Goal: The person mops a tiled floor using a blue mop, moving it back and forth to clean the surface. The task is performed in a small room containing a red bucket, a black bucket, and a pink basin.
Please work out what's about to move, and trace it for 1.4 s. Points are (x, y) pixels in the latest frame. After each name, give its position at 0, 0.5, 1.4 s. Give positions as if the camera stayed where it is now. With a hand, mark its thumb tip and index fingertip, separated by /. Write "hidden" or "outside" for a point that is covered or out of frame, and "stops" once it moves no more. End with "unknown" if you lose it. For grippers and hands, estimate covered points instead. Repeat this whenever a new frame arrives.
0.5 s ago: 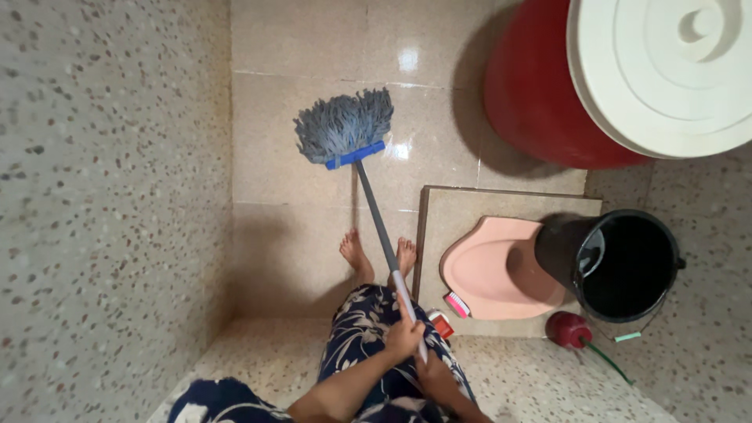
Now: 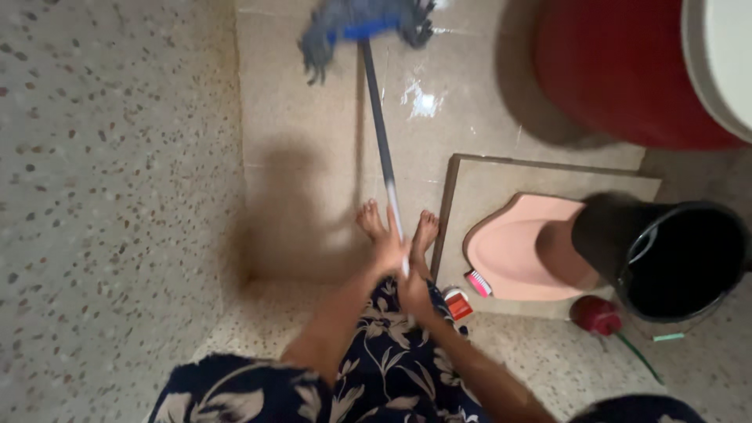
blue mop with gray strands and handle: (372, 85) (356, 44) (368, 183)
left hand: (407, 239)/(385, 206) (365, 72)/(350, 42) (399, 306)/(403, 270)
right hand: (398, 268)/(408, 257) (354, 93)/(354, 109) (413, 316)/(412, 327)

